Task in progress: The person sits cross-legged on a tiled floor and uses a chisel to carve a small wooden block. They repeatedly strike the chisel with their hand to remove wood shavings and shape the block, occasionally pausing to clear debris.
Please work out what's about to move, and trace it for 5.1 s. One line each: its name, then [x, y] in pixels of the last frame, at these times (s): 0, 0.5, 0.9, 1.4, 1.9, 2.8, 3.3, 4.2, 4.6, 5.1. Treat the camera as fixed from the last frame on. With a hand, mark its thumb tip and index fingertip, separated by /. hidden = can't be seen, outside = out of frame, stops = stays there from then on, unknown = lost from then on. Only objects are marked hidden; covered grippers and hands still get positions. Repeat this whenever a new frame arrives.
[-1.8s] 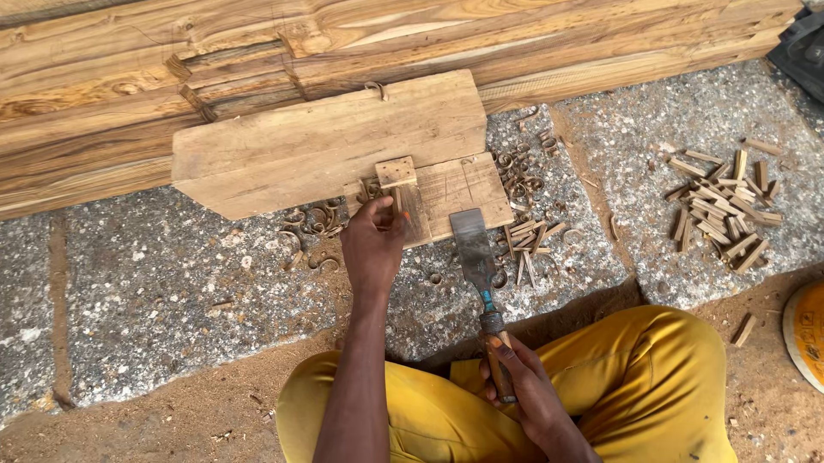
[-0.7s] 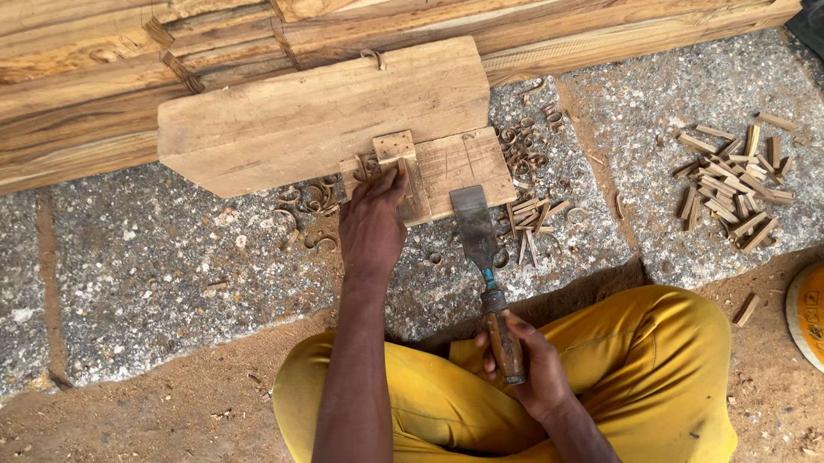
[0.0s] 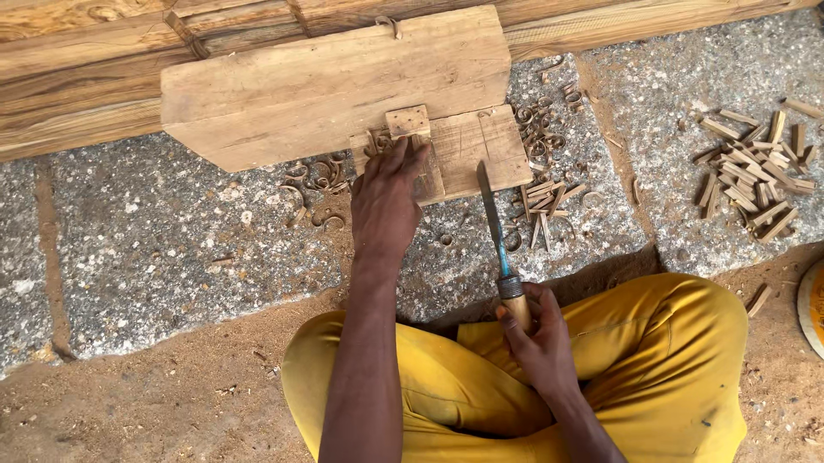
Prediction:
wide chisel with wooden handle: [502, 255] [500, 252] [500, 252] [500, 250] [500, 252] [496, 256] [472, 256] [462, 257] stops
left hand: [397, 190]/[423, 146] [395, 180]/[416, 152] [398, 189]/[412, 150] [404, 189]/[417, 148] [397, 187]/[412, 156] [410, 194]/[420, 158] stops
right hand: [499, 310]/[513, 293] [497, 308]/[508, 291] [498, 306]/[506, 291] [505, 301]/[506, 289] [507, 301]/[510, 281] [498, 314]/[513, 274] [482, 327]/[494, 272] [468, 319]/[476, 270] stops

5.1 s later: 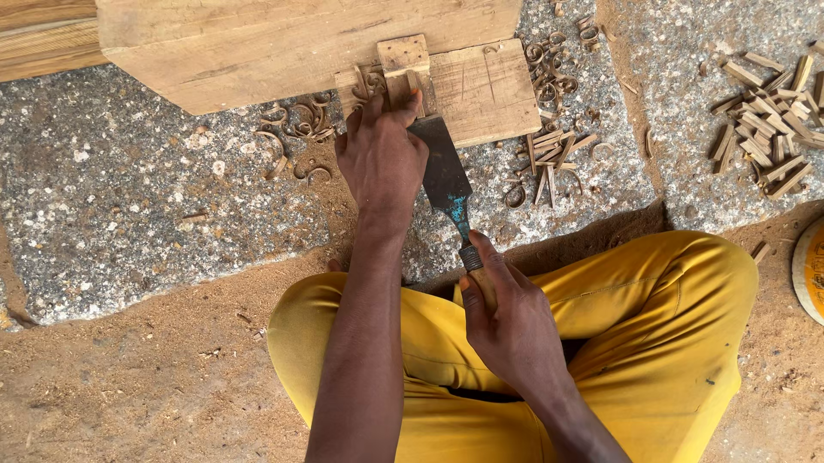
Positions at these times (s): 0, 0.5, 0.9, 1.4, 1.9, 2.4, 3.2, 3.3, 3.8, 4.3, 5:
wide chisel with wooden handle: [460, 216] [459, 215] [456, 212] [442, 211] [425, 158] [459, 162] [486, 197] [484, 202] [483, 205] [482, 209] [468, 215]
small wooden peg: [415, 90] [415, 91] [410, 90] [357, 65] [357, 65] [357, 65] [410, 70] [412, 71] [422, 75] [415, 73] [416, 70]
left hand: [405, 139]/[413, 101] [406, 138]/[412, 101] [406, 137]/[410, 100] [485, 191]/[526, 167] [479, 132]/[507, 109] [371, 98]/[382, 61] [396, 129]/[414, 88] [388, 128]/[415, 93] [409, 132]/[421, 97] [402, 134]/[418, 92] [400, 139]/[415, 84]
right hand: [465, 285]/[476, 229] [465, 284]/[474, 230] [463, 278]/[472, 223] [448, 279]/[457, 228] [425, 223]/[434, 178] [457, 233]/[467, 182] [485, 256]/[498, 217] [485, 261]/[497, 221] [483, 267]/[492, 223] [483, 272]/[495, 224] [477, 279]/[484, 230]

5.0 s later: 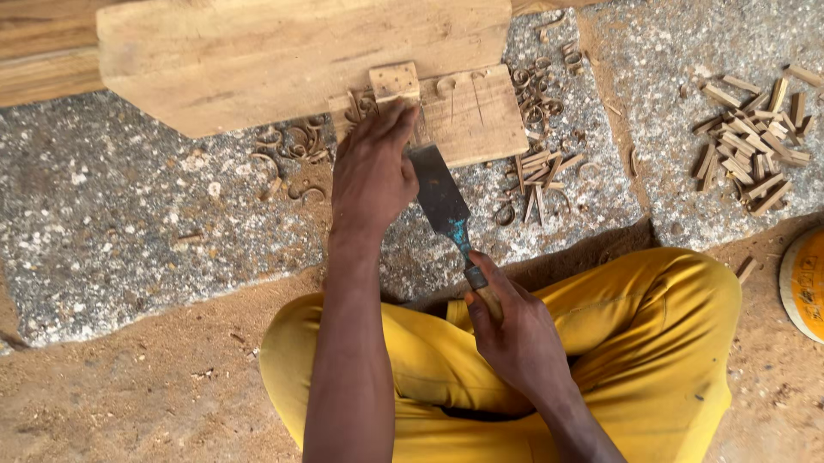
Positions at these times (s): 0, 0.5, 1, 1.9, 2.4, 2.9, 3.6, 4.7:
wide chisel with wooden handle: [460, 237] [465, 235] [467, 235] [472, 234] [468, 233] [456, 230] [456, 227] [464, 218]
left hand: [393, 160]/[407, 108] [388, 149]/[410, 110] [391, 152]/[403, 117] [404, 140]/[413, 119] [390, 149]/[411, 119] [396, 155]/[407, 120] [396, 151]/[408, 119] [395, 137]/[405, 122]
right hand: [469, 299]/[475, 251] [472, 297]/[479, 249] [472, 298]/[479, 250] [479, 296]/[487, 248] [474, 297]/[482, 250] [464, 293]/[469, 248] [463, 291]/[469, 246] [479, 270]/[480, 234]

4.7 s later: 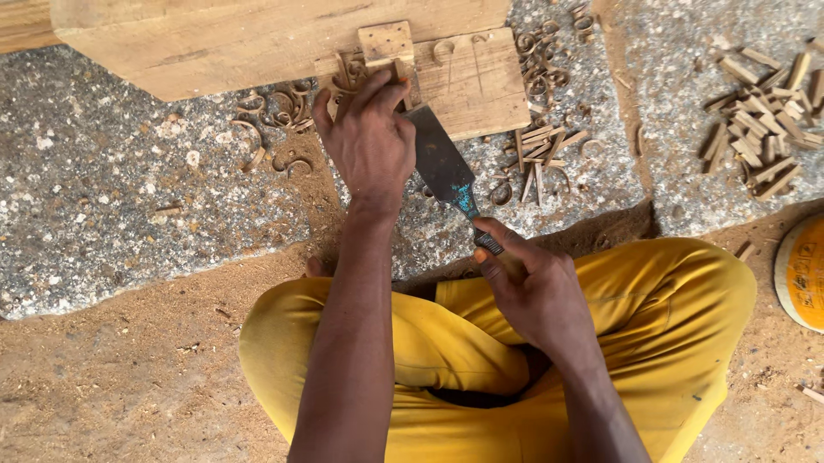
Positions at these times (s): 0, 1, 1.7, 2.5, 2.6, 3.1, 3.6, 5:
wide chisel with wooden handle: [465, 201] [448, 197] [415, 157] [442, 195] [441, 197] [469, 208] [449, 200] [517, 174]
left hand: [391, 106]/[402, 90] [507, 173]/[522, 179] [440, 108]/[466, 90] [366, 103]/[370, 71] [365, 111]/[377, 78] [386, 114]/[403, 78] [379, 115]/[399, 83] [411, 117]/[418, 90]
right hand: [479, 258]/[481, 218] [453, 262]/[459, 219] [421, 206]/[423, 161] [450, 266]/[458, 211] [444, 264]/[452, 210] [471, 278]/[479, 229] [451, 268]/[460, 216] [512, 234]/[521, 199]

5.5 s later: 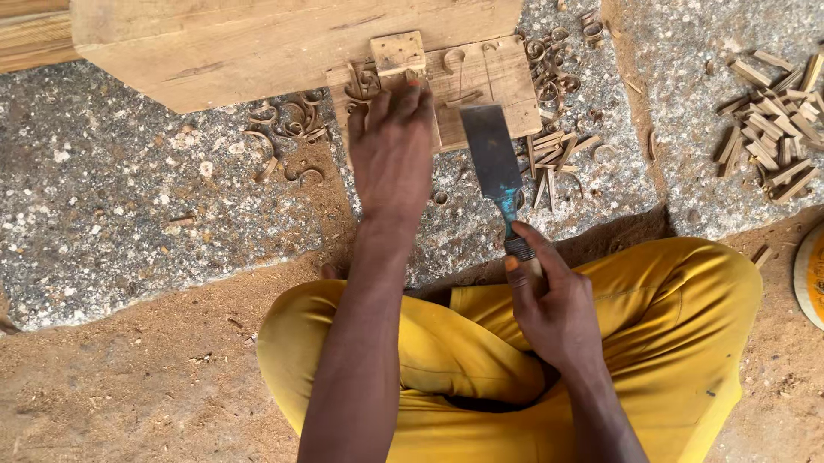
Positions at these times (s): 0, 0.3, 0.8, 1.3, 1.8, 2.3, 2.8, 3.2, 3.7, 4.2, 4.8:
wide chisel with wooden handle: [509, 206] [499, 216] [465, 216] [454, 211] [429, 189] [417, 164] [458, 210] [429, 172] [434, 160] [455, 214] [434, 184]
left hand: [412, 121]/[424, 92] [396, 119]/[419, 95] [387, 132]/[407, 94] [391, 125]/[404, 84] [426, 146]/[426, 125] [381, 144]/[388, 111] [376, 138]/[381, 98] [430, 149]/[420, 118] [415, 144]/[401, 82] [371, 119]/[380, 90] [409, 128]/[408, 146]
right hand: [510, 264]/[520, 225] [501, 276]/[509, 235] [473, 278]/[478, 236] [458, 273]/[462, 223] [436, 244]/[433, 209] [420, 218]/[422, 177] [457, 280]/[468, 228] [435, 246]/[439, 206] [436, 231]/[445, 182] [458, 283]/[467, 232] [427, 242]/[433, 187]

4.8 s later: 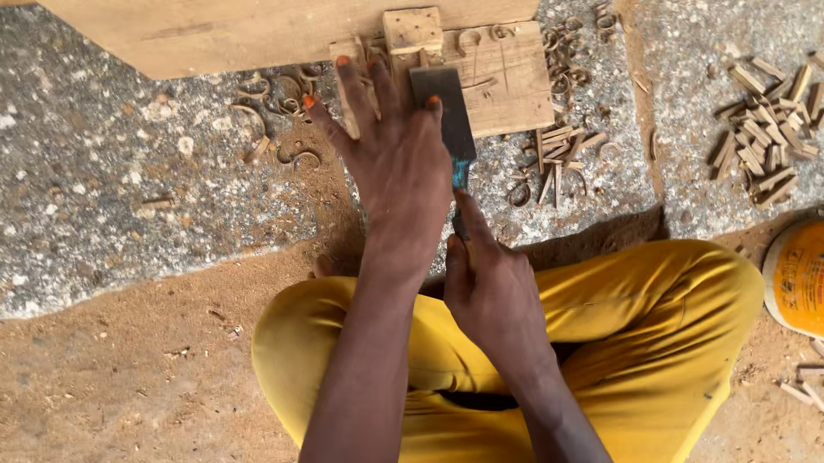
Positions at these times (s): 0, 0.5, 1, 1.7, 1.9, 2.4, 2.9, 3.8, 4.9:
wide chisel with wooden handle: [458, 176] [518, 161] [516, 192] [502, 204] [504, 203] [500, 203] [493, 208] [484, 208] [499, 192]
left hand: [432, 114]/[426, 133] [419, 119]/[416, 52] [429, 98]/[435, 79] [412, 99]/[429, 76] [411, 98]/[428, 72] [408, 106]/[427, 73] [405, 115]/[427, 71] [420, 120]/[424, 69] [417, 106]/[421, 70]
right hand: [453, 239]/[461, 181] [494, 225]/[509, 182] [509, 252]/[521, 210] [499, 270]/[509, 223] [501, 271]/[508, 222] [501, 273]/[508, 223] [499, 275]/[501, 226] [492, 276]/[493, 227] [516, 255]/[510, 213]

